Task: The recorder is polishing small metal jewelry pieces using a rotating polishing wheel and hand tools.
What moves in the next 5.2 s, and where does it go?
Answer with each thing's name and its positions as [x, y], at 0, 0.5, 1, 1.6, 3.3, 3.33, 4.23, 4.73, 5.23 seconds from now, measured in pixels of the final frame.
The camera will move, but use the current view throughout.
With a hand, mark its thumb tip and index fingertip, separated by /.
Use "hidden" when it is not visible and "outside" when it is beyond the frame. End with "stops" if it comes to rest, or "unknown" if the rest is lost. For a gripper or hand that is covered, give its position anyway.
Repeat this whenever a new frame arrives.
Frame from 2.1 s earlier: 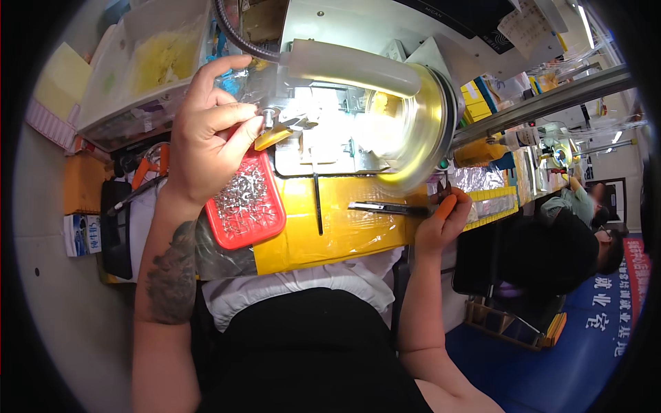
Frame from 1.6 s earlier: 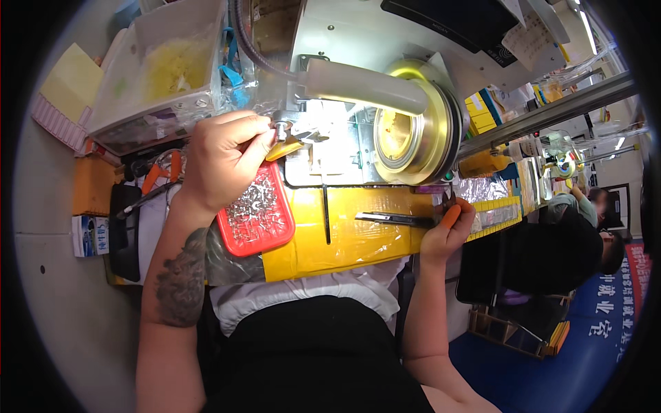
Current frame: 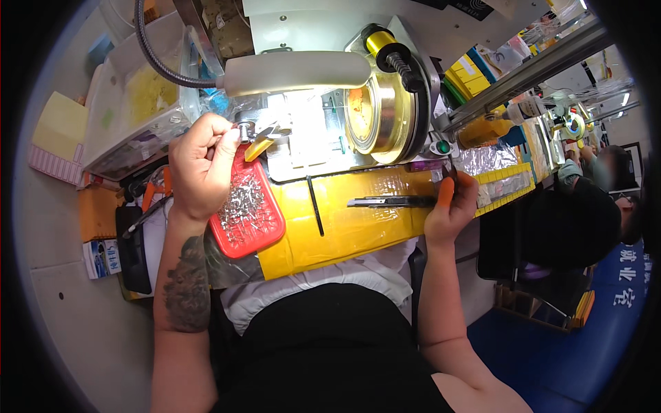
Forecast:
black thread snips: [450, 174] [310, 181] [315, 180] [315, 176] [408, 193] stops
white gooseneck lamp: [296, 72] [278, 86] [275, 90] [275, 86] [187, 68] [186, 68] [269, 76] [269, 76] [248, 82]
left hand: [233, 128]/[231, 138] [200, 113]/[215, 69] [209, 102]/[223, 79] [175, 101]/[193, 80] [122, 105]/[128, 80] [122, 106]/[127, 81] [229, 155]/[229, 103] [262, 151]/[246, 103] [261, 117]/[289, 59]
right hand: [447, 180]/[452, 174] [330, 164]/[284, 181] [321, 134]/[296, 164] [315, 136]/[306, 168] [439, 186]/[443, 176] [441, 187]/[444, 177] [372, 227]/[373, 217] [300, 122]/[295, 120] [302, 117]/[300, 110]

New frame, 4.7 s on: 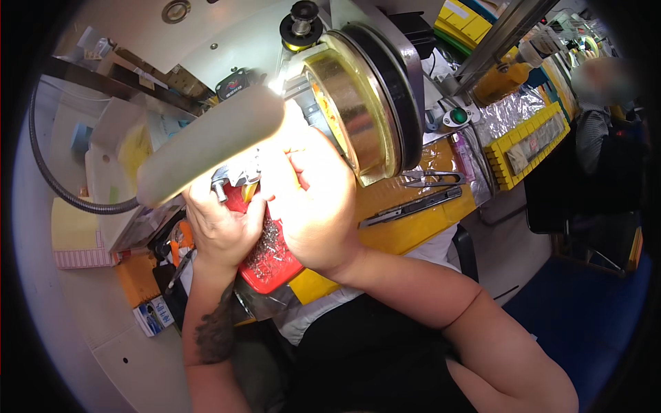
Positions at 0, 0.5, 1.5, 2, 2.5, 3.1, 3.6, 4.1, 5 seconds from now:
white gooseneck lamp: [212, 142] [201, 137] [220, 99] stops
white glue bottle: [537, 46] [537, 46] hidden hidden [533, 44] [404, 141] [397, 104] [422, 120] [397, 105]
small metal jewelry piece: hidden hidden [281, 187] [293, 198] [287, 174] [299, 174] stops
left hand: [257, 185]/[213, 154] [222, 174]/[230, 93] [259, 192]/[252, 183] [276, 205]/[270, 201] [266, 189]/[269, 181] [281, 189]/[278, 183] [285, 188]/[280, 183] stops
right hand: [269, 158]/[264, 157] [271, 149]/[266, 142] [292, 188]/[300, 180] [314, 224]/[315, 207] [540, 45]/[545, 37] [451, 155]/[415, 50] [401, 122]/[402, 41] [522, 159]/[447, 47] [383, 145]/[377, 61]

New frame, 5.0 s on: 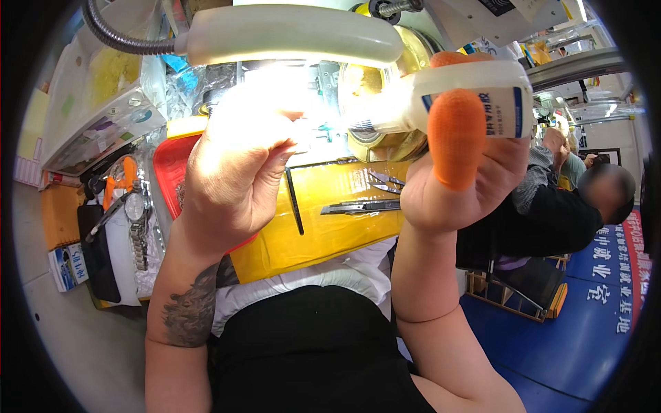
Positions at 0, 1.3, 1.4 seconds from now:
white glue bottle: [449, 101] [533, 121] [533, 121]
small metal jewelry piece: [307, 132] [292, 143] [293, 142]
left hand: [282, 141]/[285, 138] [268, 141]/[277, 135] [266, 142]/[277, 136]
right hand: [456, 119]/[459, 65] [398, 214]/[404, 198] [399, 213]/[405, 197]

